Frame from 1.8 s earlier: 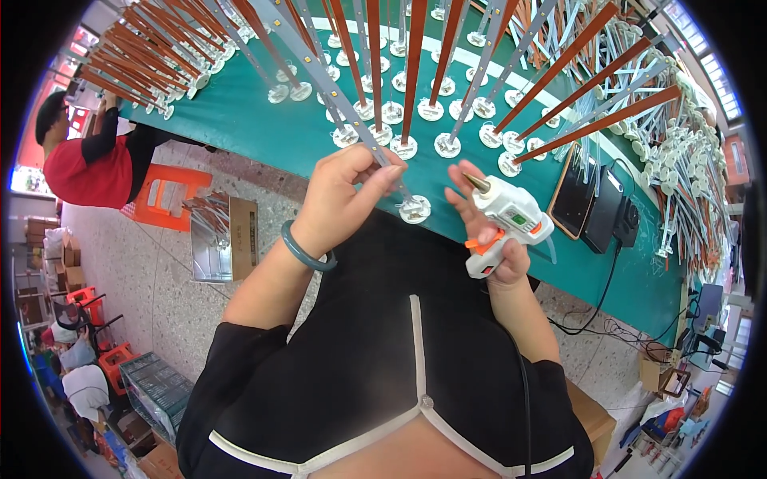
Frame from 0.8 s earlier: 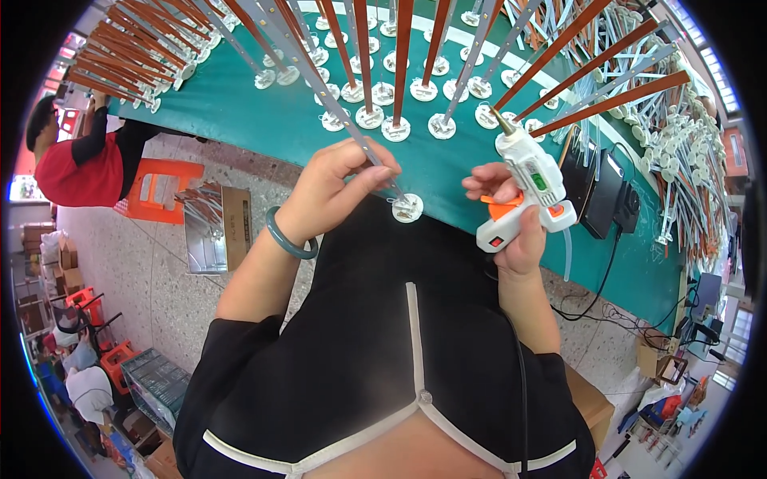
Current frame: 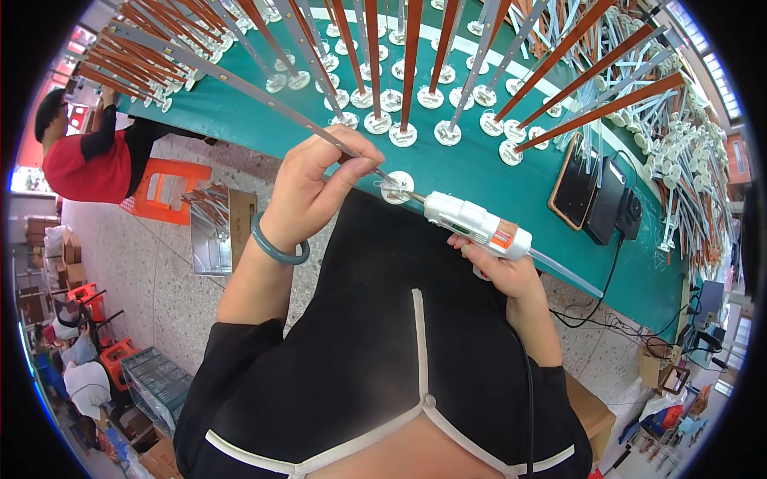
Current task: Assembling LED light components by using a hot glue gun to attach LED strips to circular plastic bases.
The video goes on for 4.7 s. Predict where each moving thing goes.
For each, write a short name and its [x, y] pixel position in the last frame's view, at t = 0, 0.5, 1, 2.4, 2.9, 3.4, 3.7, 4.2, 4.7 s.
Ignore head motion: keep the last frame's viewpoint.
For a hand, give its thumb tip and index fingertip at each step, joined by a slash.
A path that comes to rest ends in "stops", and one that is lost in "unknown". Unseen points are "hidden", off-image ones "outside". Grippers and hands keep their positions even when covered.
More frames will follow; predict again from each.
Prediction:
white hot glue gun: [477, 228] [559, 221] [575, 231] stops
LED strip on round white base: [282, 110] [307, 97] [514, 71] [430, 64] [378, 133] [382, 143] [347, 117] [270, 150] [234, 34]
left hand: [365, 160]/[372, 157] [387, 170]/[396, 168] [495, 137]/[494, 126] [497, 163]/[512, 170] [385, 181]/[384, 186] [406, 159]/[410, 151] [415, 189]/[425, 178] [356, 202]/[354, 197] [270, 77]/[265, 84]
right hand: [463, 250]/[458, 230] [557, 243]/[525, 228] [577, 250]/[547, 235] [590, 256]/[559, 243] [581, 254]/[552, 243] [578, 252]/[550, 242] [576, 249]/[547, 238] [580, 255]/[555, 242] [579, 249]/[554, 236]

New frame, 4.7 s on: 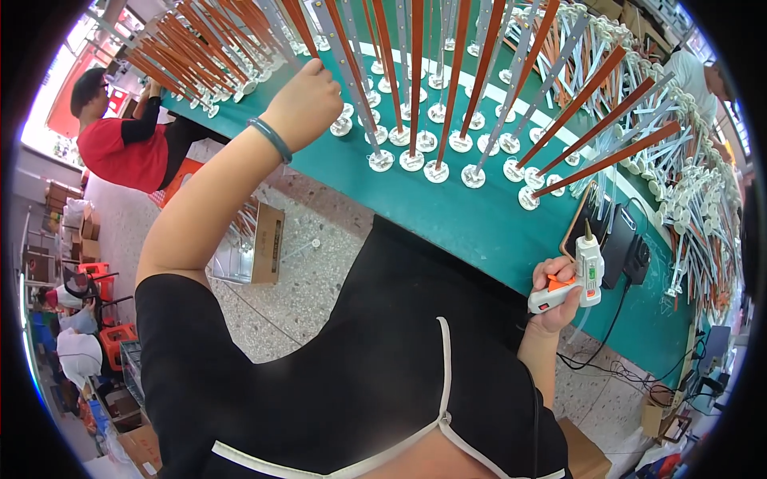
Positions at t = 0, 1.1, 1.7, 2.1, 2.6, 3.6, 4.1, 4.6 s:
white hot glue gun: [582, 275] [579, 265] [573, 269] [570, 261] [562, 252] [369, 209] [342, 177] [451, 219]
LED strip on round white base: [291, 60] hidden hidden [234, 55] [246, 63] [276, 48] stops
left hand: [319, 105]/[314, 110] [261, 304]/[260, 299] [244, 131]/[239, 130] [262, 62]/[254, 63] [268, 73]/[267, 78] [360, 331]/[360, 335] [365, 311]/[363, 312] [272, 234]/[275, 234]
right hand: [583, 290]/[562, 278] [586, 288]/[564, 279] [585, 290]/[565, 279] [582, 288]/[564, 279] [575, 288]/[556, 279] [416, 224]/[419, 222] [397, 216]/[396, 217] [459, 257]/[474, 244]

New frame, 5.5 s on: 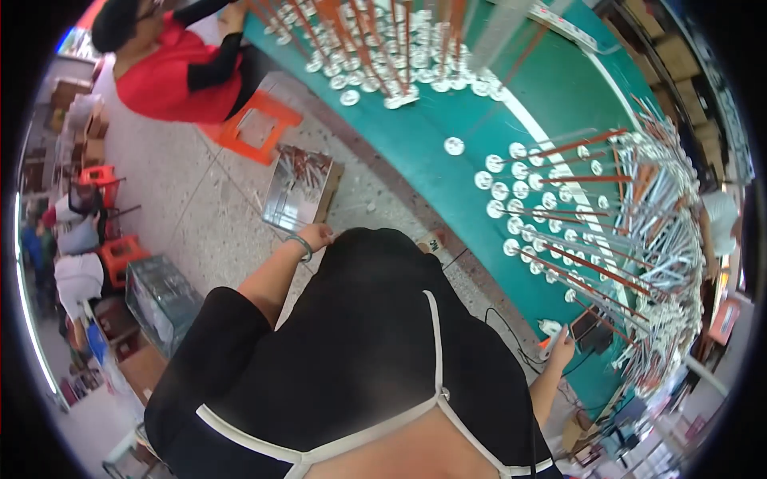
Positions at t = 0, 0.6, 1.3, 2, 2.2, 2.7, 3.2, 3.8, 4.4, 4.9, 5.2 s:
LED strip on round white base: [354, 208] [354, 208] [354, 208] [354, 208] [354, 208] [355, 217] [357, 209] [261, 233] [336, 169] [387, 144] [405, 132]
LED strip on round white base: hidden hidden hidden [385, 158] [359, 188] [361, 208] [363, 217] [281, 230] [334, 158] [375, 131] [392, 121]
left hand: [331, 240]/[327, 235] [308, 282]/[308, 271] [304, 261]/[305, 249] [304, 260]/[305, 247] [302, 266]/[303, 253] [304, 271]/[305, 258] [317, 270]/[316, 262] [328, 252]/[355, 242] [363, 181]/[378, 189] [397, 160]/[402, 167] [409, 163]/[412, 168]
right hand: [564, 326]/[560, 340] [366, 227]/[369, 222] [370, 210]/[370, 209] [382, 176]/[387, 178] [369, 209]/[371, 206] [379, 223]/[381, 223] [388, 238]/[391, 237] [329, 268]/[319, 240] [443, 313]/[450, 315] [449, 285]/[453, 285] [467, 271]/[471, 270]

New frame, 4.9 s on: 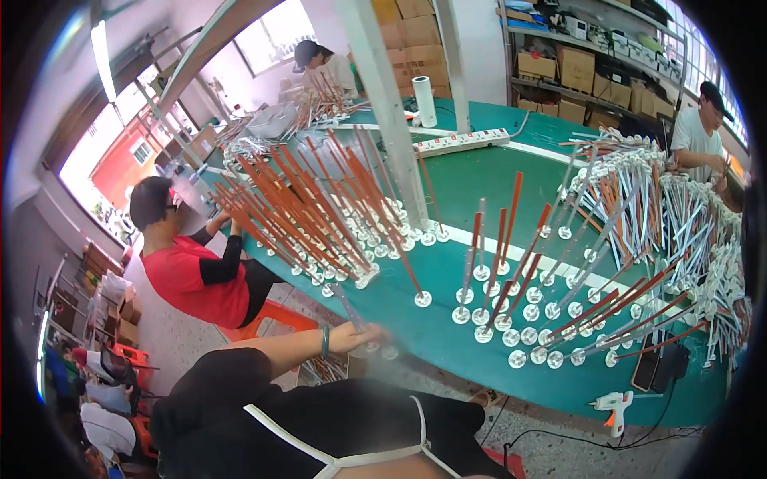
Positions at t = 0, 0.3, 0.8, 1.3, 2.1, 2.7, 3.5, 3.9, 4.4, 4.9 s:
LED strip on round white base: [401, 251] [401, 251] [401, 251] [401, 251] [401, 251] [431, 255] [420, 221] [414, 251] stops
LED strip on round white base: [357, 320] [377, 303] [382, 306] [343, 328] [433, 350] [389, 329] [417, 324] [431, 334] [428, 354] [455, 372]
LED strip on round white base: [350, 314] [361, 301] [365, 303] [318, 316] [403, 296] [403, 248] stops
left hand: [376, 332]/[386, 338] [388, 332]/[396, 337] [395, 328]/[401, 338] [372, 337]/[389, 342] [430, 324]/[442, 324] [429, 287]/[430, 279] [433, 247]/[427, 235] [415, 269]/[396, 241] [432, 378]/[448, 354] [428, 384]/[442, 360]
right hand: [496, 433]/[502, 431] [509, 412]/[514, 409] [529, 386]/[533, 383] [504, 435]/[503, 435] [461, 363]/[462, 361] [459, 358]/[461, 356] [455, 358]/[458, 353] [455, 356]/[459, 349] [453, 362]/[461, 358] [446, 369]/[456, 369]

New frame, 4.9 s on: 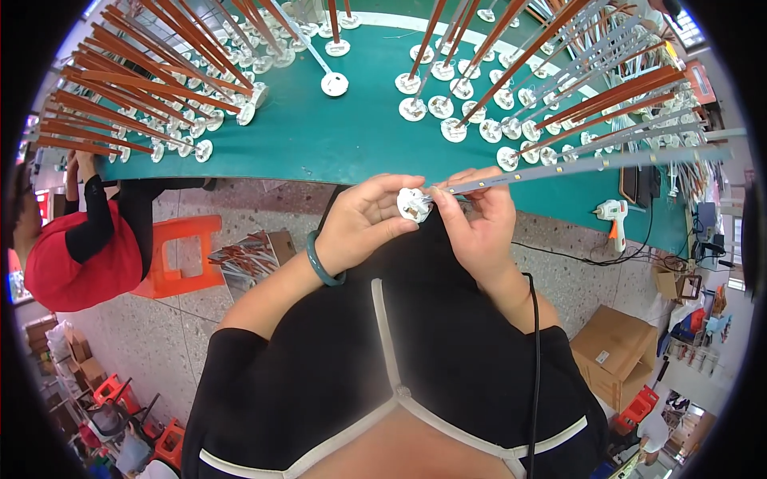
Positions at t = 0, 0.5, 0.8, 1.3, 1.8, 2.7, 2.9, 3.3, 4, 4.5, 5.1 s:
white hot glue gun: [614, 217] [614, 217] [614, 217] [612, 219] [589, 235] [477, 212] [477, 211] [478, 209] [480, 211] [480, 210] [477, 198]
LED strip on round white base: [551, 171] [498, 107] [298, 41] [436, 6] [478, 6] [515, 81] [514, 78] [491, 59] [393, 70] [394, 69] [391, 59]
left hand: [413, 224]/[418, 177] [416, 224]/[424, 182] [369, 181]/[364, 135] [366, 176]/[363, 132] [389, 175]/[387, 124] [389, 196]/[381, 154] [389, 195]/[381, 154] [380, 188]/[383, 148] [364, 184]/[396, 153] [366, 185]/[388, 151] [365, 184]/[382, 147]
right hand: [437, 189]/[452, 184] [458, 232]/[470, 211] [537, 307]/[535, 305] [613, 234]/[621, 223] [554, 257]/[561, 220] [474, 236]/[474, 213] [473, 235]/[478, 213] [472, 235]/[480, 212] [469, 239]/[477, 214] [468, 238]/[476, 215] [466, 232]/[473, 204]

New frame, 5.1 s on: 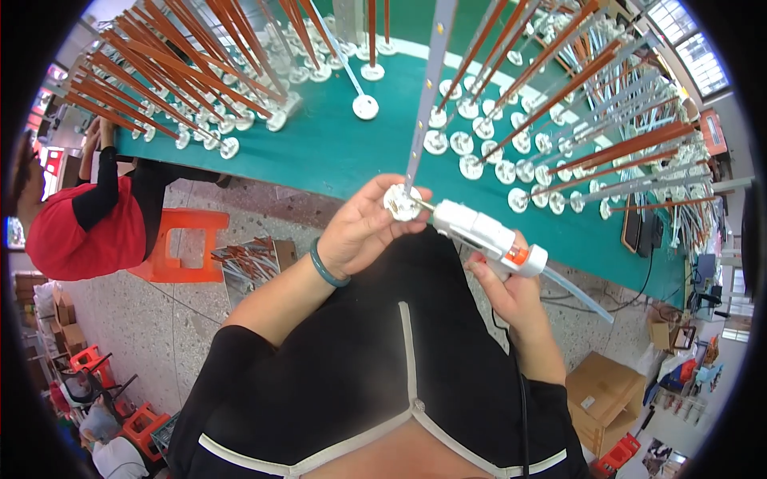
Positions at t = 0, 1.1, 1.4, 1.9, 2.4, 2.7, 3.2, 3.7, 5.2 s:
white hot glue gun: [488, 237] [537, 239] [564, 243] [573, 245] [567, 239] [558, 236] [547, 237] stops
LED strip on round white base: [427, 98] [424, 77] [500, 184] [461, 158] [412, 134] [455, 127] [476, 128] [481, 131] [501, 109]
left hand: [388, 211]/[406, 178] [417, 215]/[413, 185] [406, 202]/[407, 172] [387, 202]/[387, 177] [389, 200]/[388, 179] [413, 206]/[414, 186] [424, 211]/[430, 187] [420, 208]/[425, 183] [450, 171]/[457, 162]
right hand: [472, 268]/[482, 243] [552, 257]/[520, 253] [566, 257]/[546, 248] [570, 257]/[554, 246] [564, 252]/[549, 241] [557, 253]/[540, 241] [544, 252]/[530, 242] [539, 252]/[525, 240] [535, 258]/[522, 244]

